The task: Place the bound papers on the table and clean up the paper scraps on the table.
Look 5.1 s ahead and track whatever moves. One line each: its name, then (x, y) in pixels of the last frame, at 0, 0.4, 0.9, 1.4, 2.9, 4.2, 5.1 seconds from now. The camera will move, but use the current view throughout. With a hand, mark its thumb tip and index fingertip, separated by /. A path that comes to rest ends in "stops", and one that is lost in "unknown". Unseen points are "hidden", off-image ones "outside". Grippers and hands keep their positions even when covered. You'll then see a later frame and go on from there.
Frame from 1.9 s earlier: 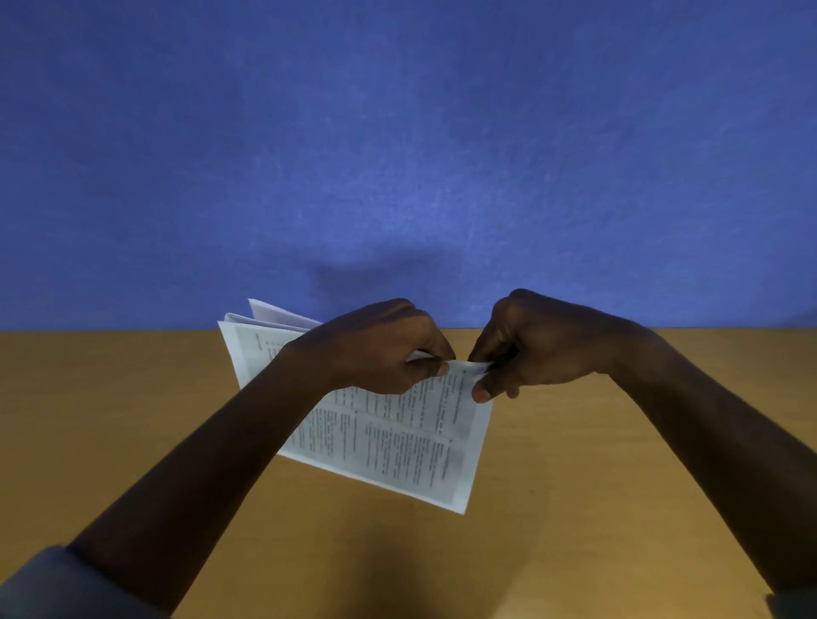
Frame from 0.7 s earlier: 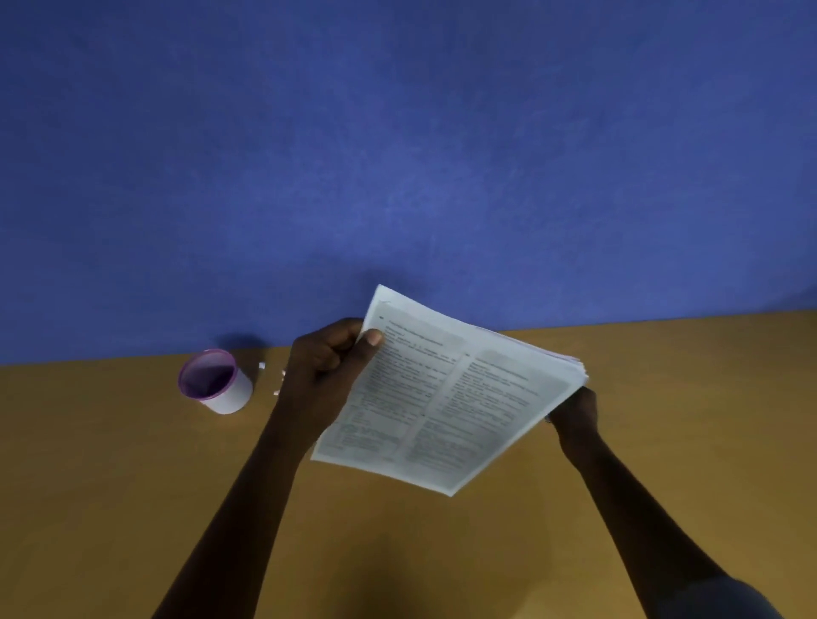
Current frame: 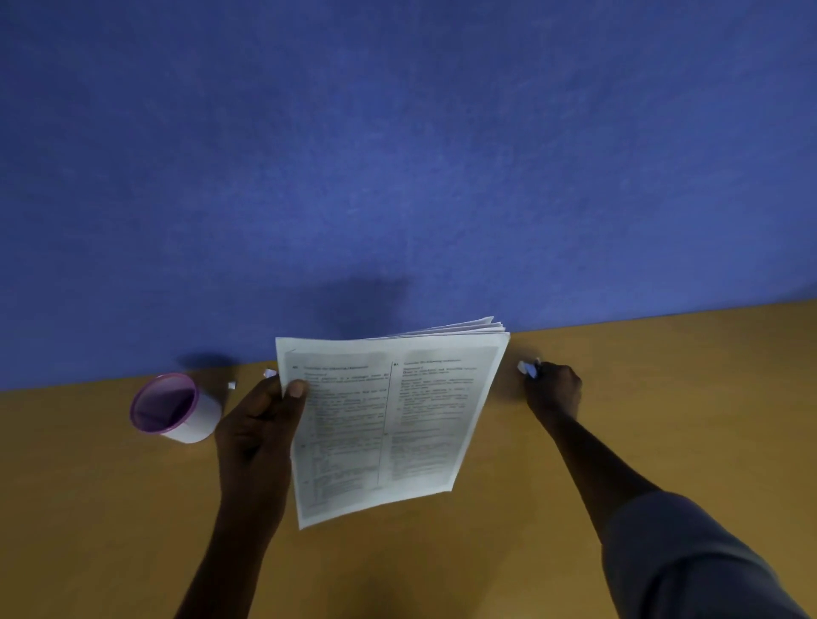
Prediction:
stack of printed papers: (387, 419) (393, 411) (401, 389) (399, 422) (349, 444) (328, 467) (308, 424)
left hand: (298, 385)/(318, 377) (300, 375)/(321, 361) (280, 344)/(300, 326) (229, 303)/(255, 281) (208, 352)/(133, 291) (175, 391)/(178, 379) (444, 584)/(380, 412)
right hand: (523, 364)/(527, 378) (518, 359)/(541, 359) (473, 364)/(462, 332) (491, 377)/(481, 342) (505, 366)/(471, 350) (536, 352)/(507, 352) (442, 458)/(418, 409)

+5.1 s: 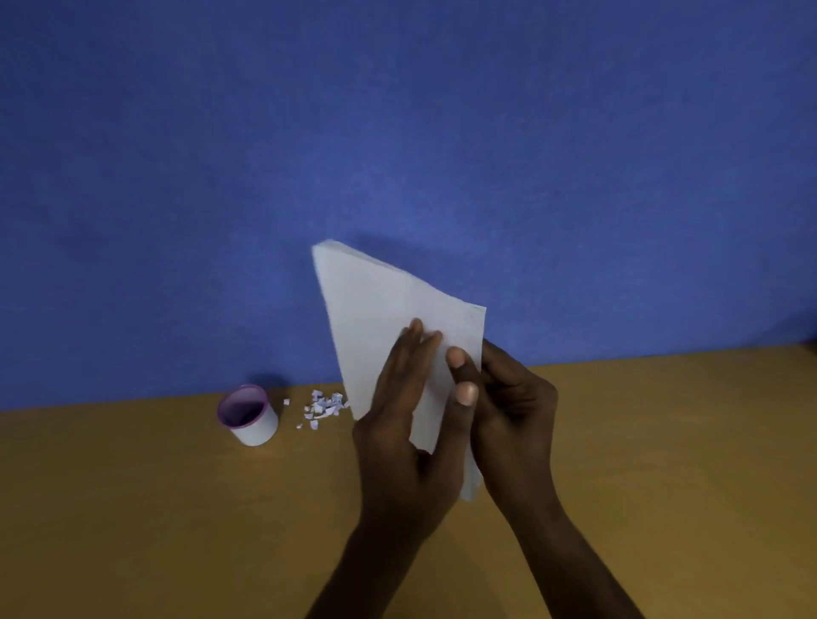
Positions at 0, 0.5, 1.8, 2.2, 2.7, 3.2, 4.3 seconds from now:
stack of printed papers: (398, 338) (431, 348) (459, 379) (464, 425) (470, 446) (468, 439) (469, 425)
left hand: (460, 383)/(430, 335) (373, 348)/(396, 326) (392, 387)/(400, 377) (424, 447)/(417, 425) (464, 505)/(431, 447) (467, 507)/(441, 460) (302, 462)/(274, 457)
right hand: (458, 362)/(447, 339) (421, 383)/(415, 344) (512, 374)/(505, 350) (497, 407)/(495, 393) (497, 432)/(498, 428) (496, 443)/(510, 421) (350, 467)/(346, 440)

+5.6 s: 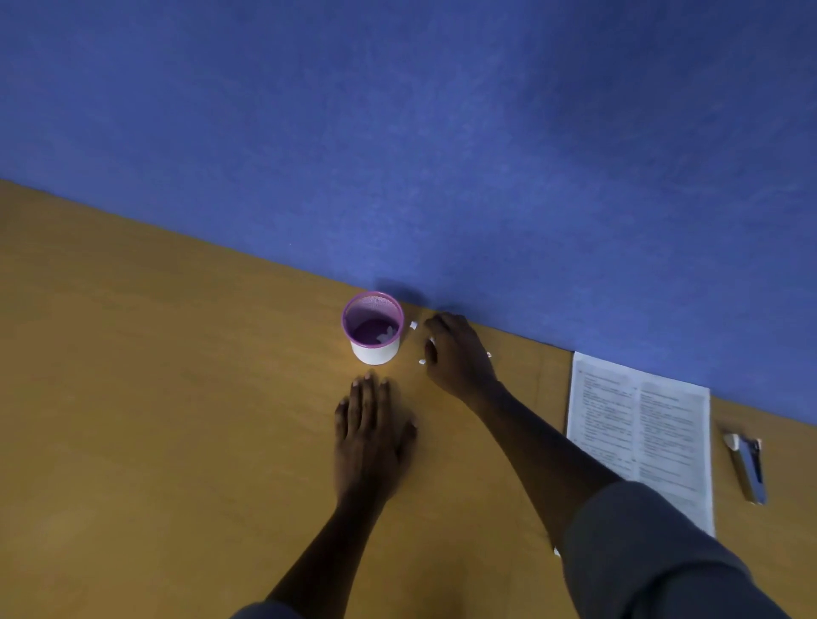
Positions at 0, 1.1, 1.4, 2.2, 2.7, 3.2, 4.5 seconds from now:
pile of white paper scraps: hidden (441, 360) (437, 362) (424, 318) (370, 330) stops
small bunch of white paper scraps: hidden hidden hidden (460, 394) hidden hidden (444, 393)
right hand: (432, 347)/(429, 330) (436, 376)/(448, 335) (438, 382)/(430, 359) (427, 312)/(423, 316) (382, 319)/(374, 307) (427, 367)/(431, 354) (447, 417)/(440, 393)

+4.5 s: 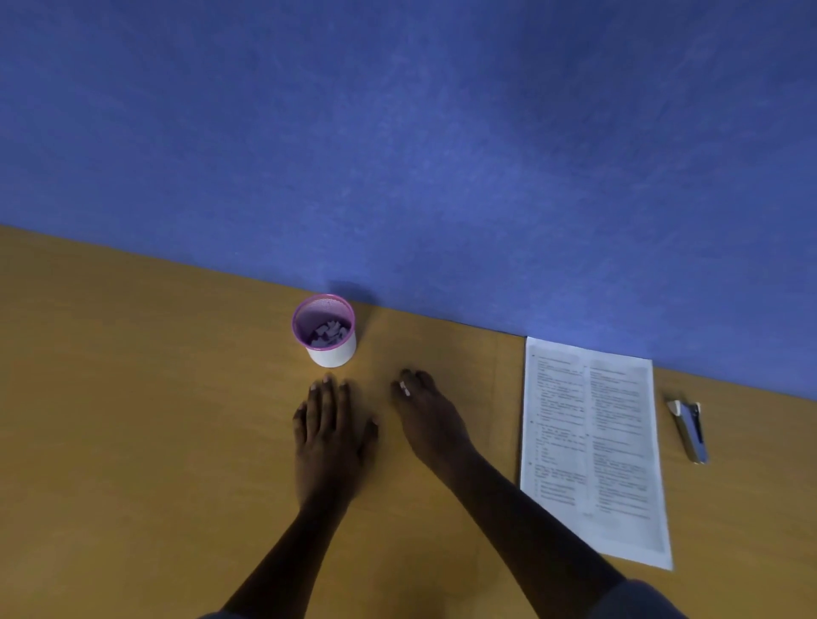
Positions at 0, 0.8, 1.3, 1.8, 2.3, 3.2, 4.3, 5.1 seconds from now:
small bunch of white paper scraps: (405, 388) (393, 376) (332, 320) hidden hidden hidden hidden hidden
left hand: (369, 420)/(339, 390) (369, 422)/(338, 389) (370, 418)/(338, 386) (369, 421)/(337, 387) (367, 419)/(338, 389) (370, 420)/(337, 386) (353, 421)/(339, 389) (352, 422)/(338, 389)
right hand: (409, 411)/(401, 389) (392, 372)/(393, 374) (342, 307)/(339, 316) (406, 375)/(417, 352) (395, 407)/(397, 398) (354, 309)/(354, 310) (376, 413)/(378, 378) (411, 391)/(442, 359)

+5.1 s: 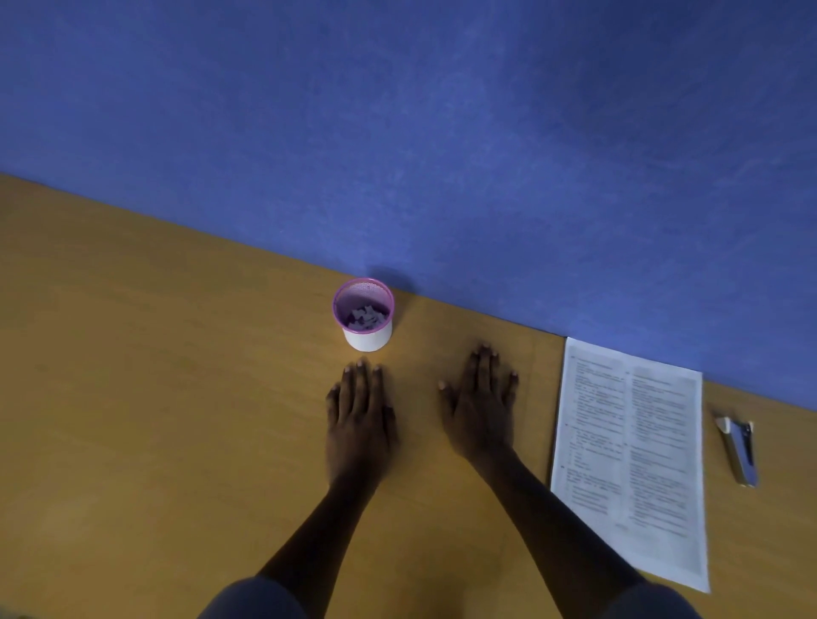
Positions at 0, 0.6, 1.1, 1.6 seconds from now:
right hand: (444, 382)/(477, 352) (422, 394)/(417, 371) (422, 349)/(414, 339) (377, 311)/(380, 310)

